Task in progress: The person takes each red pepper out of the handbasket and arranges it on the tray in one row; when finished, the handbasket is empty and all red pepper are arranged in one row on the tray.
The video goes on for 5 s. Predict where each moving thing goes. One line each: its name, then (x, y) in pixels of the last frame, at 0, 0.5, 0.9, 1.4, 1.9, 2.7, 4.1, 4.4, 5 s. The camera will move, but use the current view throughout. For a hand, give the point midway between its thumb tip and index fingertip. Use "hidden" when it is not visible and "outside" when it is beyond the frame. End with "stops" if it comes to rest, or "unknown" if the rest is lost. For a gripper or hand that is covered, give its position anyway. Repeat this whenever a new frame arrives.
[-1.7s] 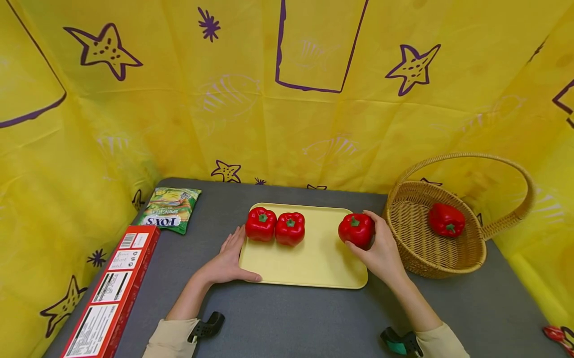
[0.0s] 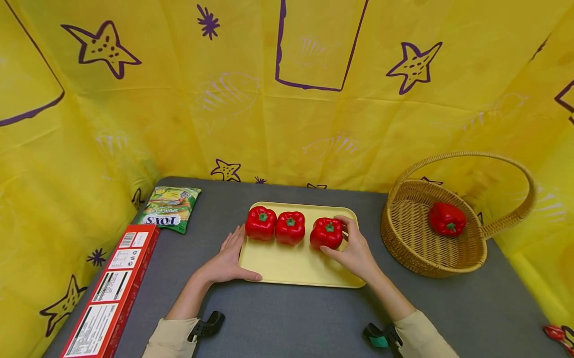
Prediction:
right hand: (326, 235) (322, 234) (320, 233) (321, 233) (329, 232) (371, 219) (432, 215) (437, 214) (449, 212)

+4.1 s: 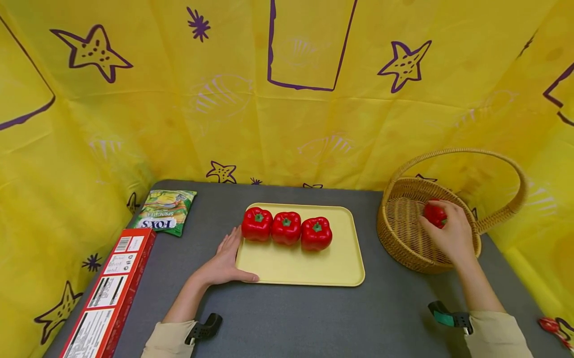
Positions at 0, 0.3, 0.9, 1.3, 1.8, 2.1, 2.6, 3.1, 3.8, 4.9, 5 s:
red bell pepper: (439, 215) (440, 214) (442, 214) (441, 214) (440, 214) (439, 214) (437, 213) (437, 213) (433, 214) (425, 217) (424, 217)
right hand: (426, 212) (431, 211) (443, 208) (444, 210) (441, 211) (440, 211) (439, 212) (438, 212) (437, 214) (431, 217) (430, 217)

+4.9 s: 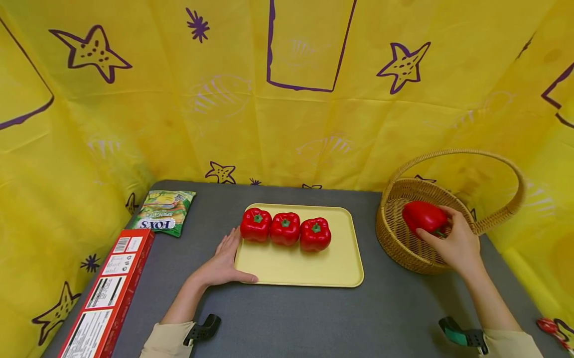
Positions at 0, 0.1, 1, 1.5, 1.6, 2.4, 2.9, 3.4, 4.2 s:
red bell pepper: (424, 218) (423, 218) (401, 219) (387, 223) (385, 224) (365, 232) (356, 234) (350, 236) (346, 235)
right hand: (430, 218) (429, 218) (405, 219) (388, 222) (385, 224) (364, 232) (353, 234) (344, 235) (341, 233)

